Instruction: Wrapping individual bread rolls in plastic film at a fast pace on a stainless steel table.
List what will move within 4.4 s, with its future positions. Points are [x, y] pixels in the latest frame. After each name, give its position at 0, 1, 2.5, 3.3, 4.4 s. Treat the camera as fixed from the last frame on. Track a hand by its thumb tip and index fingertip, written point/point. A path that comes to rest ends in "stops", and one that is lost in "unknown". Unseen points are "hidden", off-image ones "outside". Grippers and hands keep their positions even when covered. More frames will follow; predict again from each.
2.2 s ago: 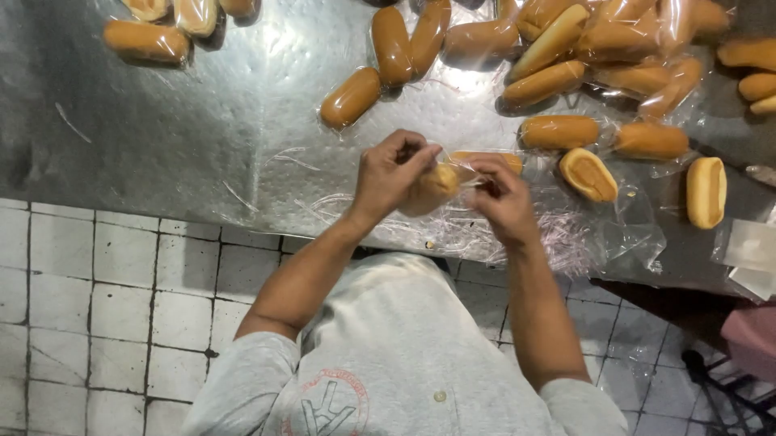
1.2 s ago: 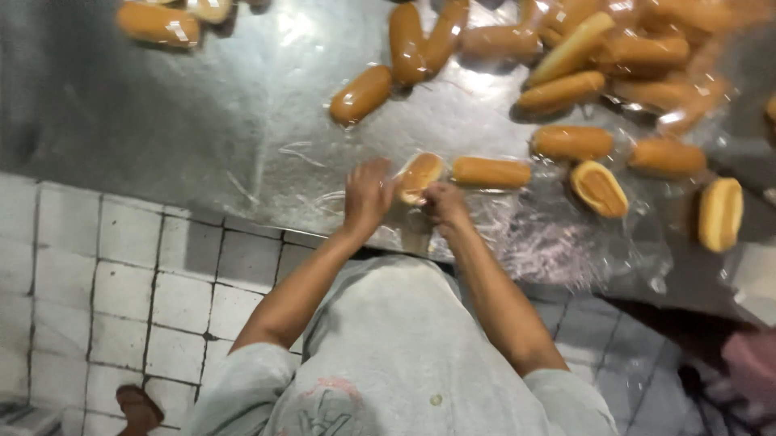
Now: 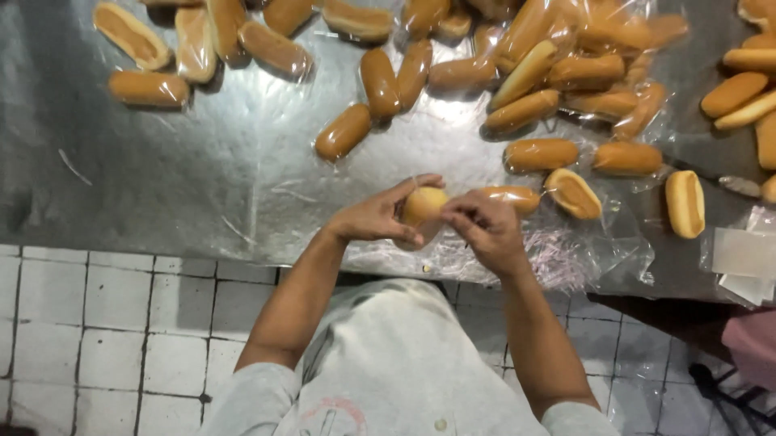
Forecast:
bread roll in clear wrapper: [421, 213] [425, 202] [416, 204] [332, 39] [332, 39]
bread roll in clear wrapper: [507, 200] [507, 200] [507, 200] [428, 196] [416, 203]
left hand: [422, 249]/[440, 183] [426, 215]/[421, 207] [411, 241]/[404, 208] [431, 218]/[439, 183] [438, 213]/[445, 206]
right hand: [442, 218]/[442, 210] [449, 234]/[455, 230] [417, 227]/[420, 228] [504, 188]/[548, 138] [439, 223]/[445, 217]

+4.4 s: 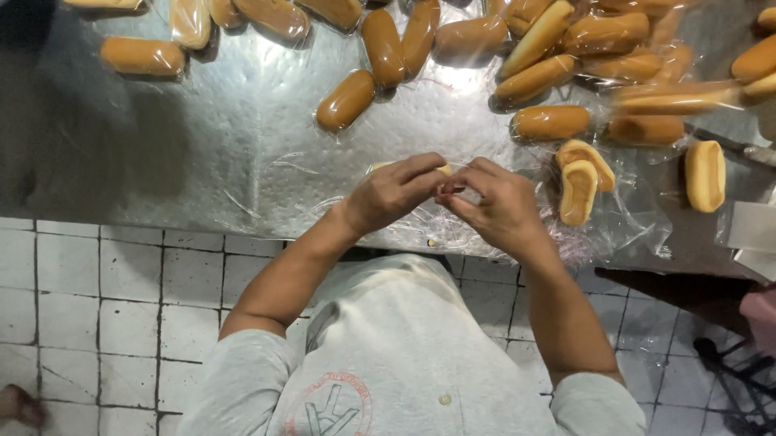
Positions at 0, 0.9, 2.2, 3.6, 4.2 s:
bread roll in clear wrapper: [418, 176] [448, 119] [326, 51] stops
bread roll in clear wrapper: [550, 122] [550, 122] [439, 197] [539, 167] [516, 177]
left hand: [441, 186]/[448, 178] [428, 133]/[422, 141] [438, 216]/[456, 168] [513, 180]/[507, 173] [508, 140]/[502, 138]
right hand: [442, 196]/[448, 190] [463, 151]/[480, 138] [464, 182]/[468, 174] [511, 185]/[515, 173] [527, 181]/[528, 154]

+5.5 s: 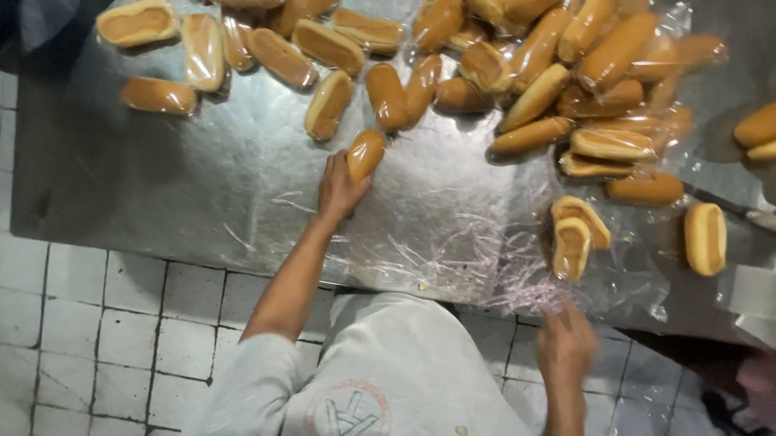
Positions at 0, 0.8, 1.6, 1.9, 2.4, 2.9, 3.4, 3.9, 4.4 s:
bread roll in clear wrapper: [364, 156] [266, 104] stops
bread roll in clear wrapper: [571, 248] [560, 251] [449, 307] [459, 281] [482, 288] [472, 287] [450, 222] [343, 113] [294, 48]
bread roll in clear wrapper: hidden hidden hidden hidden hidden hidden [494, 225] [492, 223] [471, 238]
left hand: [367, 181]/[350, 155] [462, 241]/[463, 213] [450, 300]/[458, 272] [445, 268]/[442, 262] [475, 278]/[480, 269] [468, 236]/[462, 237] [431, 226]/[425, 225] [363, 165]/[325, 149] [476, 258]/[481, 219]
right hand: [532, 317]/[543, 309] [543, 256]/[556, 246] [459, 295]/[462, 287] [475, 285]/[474, 279] [466, 283]/[480, 279] [511, 268]/[519, 236] [468, 235]/[475, 231] [484, 244]/[506, 235] [513, 244]/[536, 201]

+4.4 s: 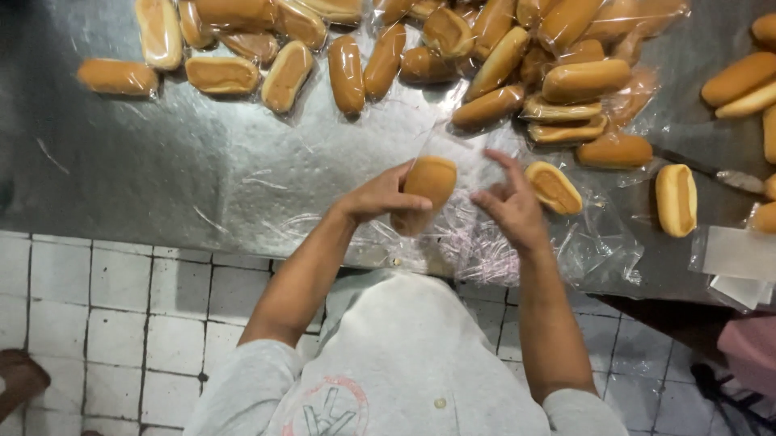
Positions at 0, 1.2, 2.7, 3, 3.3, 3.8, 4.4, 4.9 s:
bread roll in clear wrapper: [423, 194] hidden [417, 193] [362, 142] [333, 43] stops
bread roll in clear wrapper: [554, 188] [554, 188] [554, 188] [545, 190] [527, 170] [429, 206] [426, 189] [404, 205]
left hand: [432, 215]/[437, 178] [421, 217]/[430, 208] [400, 202]/[393, 190] [357, 151]/[337, 139] [393, 169]/[368, 140] [431, 236]/[439, 187] [424, 192]/[422, 192] [416, 205]/[416, 195]
right hand: [466, 197]/[488, 154] [418, 229]/[424, 220] [427, 210]/[429, 209] [508, 207]/[537, 194] [520, 202]/[537, 195] [449, 193]/[453, 177] [445, 209]/[449, 206] [416, 213]/[423, 207]

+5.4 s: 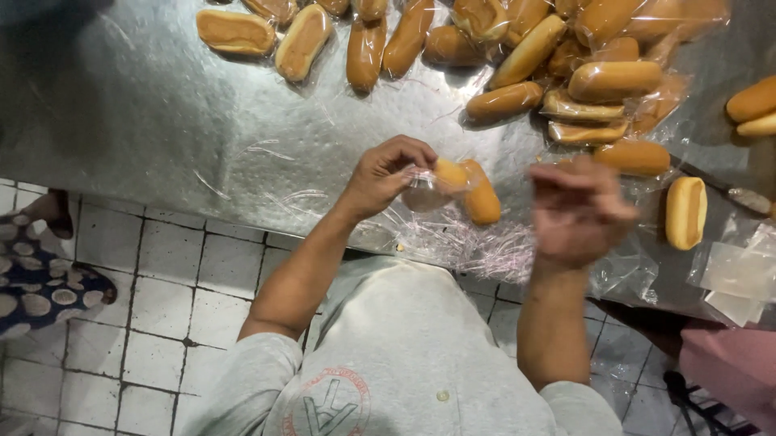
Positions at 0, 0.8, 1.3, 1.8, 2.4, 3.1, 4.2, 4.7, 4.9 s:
bread roll in clear wrapper: [436, 183] [432, 181] [399, 147] [391, 157] [302, 43] stops
bread roll in clear wrapper: [480, 193] [480, 193] [480, 193] [480, 193] [447, 159] hidden [422, 141] [468, 120] [480, 122]
left hand: [429, 175]/[428, 170] [429, 149]/[421, 148] [396, 102]/[391, 106] [383, 178]/[377, 173] [423, 192]/[423, 133] [448, 192]/[450, 177] [426, 141]/[407, 137] [437, 116]/[409, 110] [404, 111]/[411, 108]
right hand: [542, 212]/[553, 211] [593, 169]/[592, 174] [438, 111]/[434, 108] [418, 185]/[419, 183] [461, 200]/[467, 179] [472, 197]/[475, 186] [428, 196]/[427, 196] [453, 166]/[468, 160] [455, 166]/[474, 159]

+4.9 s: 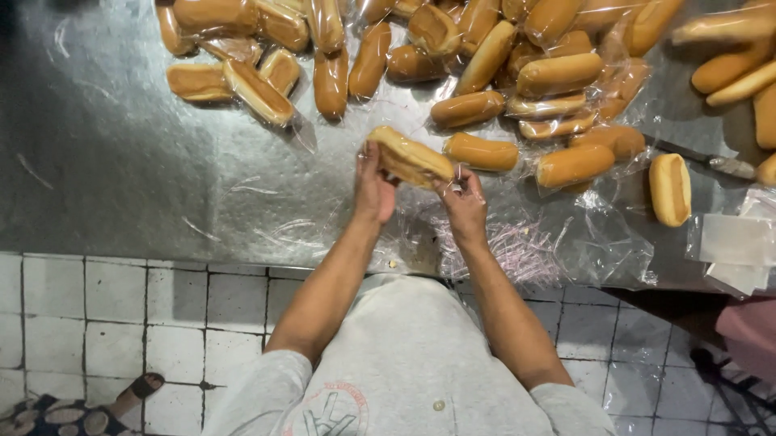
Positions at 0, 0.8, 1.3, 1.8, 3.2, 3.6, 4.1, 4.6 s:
bread roll in clear wrapper: [575, 165] [575, 165] [440, 196] [443, 203] [423, 215] [410, 176] [285, 67] hidden
bread roll in clear wrapper: [481, 151] [481, 151] [481, 151] [481, 151] [481, 151] [481, 151] [474, 161] [428, 216]
left hand: [373, 137]/[382, 132] [144, 275]/[92, 314] [433, 184]/[442, 178] [434, 210]/[434, 197] [416, 178]/[409, 182] [392, 189]/[386, 186] [305, 140]/[273, 135] [444, 209]/[449, 187]
right hand: [430, 182]/[448, 172] [562, 173]/[546, 189] [443, 231]/[447, 223] [447, 225]/[450, 214] [455, 222]/[456, 180] [421, 200]/[423, 194] [506, 165]/[512, 167] [462, 208]/[461, 201]

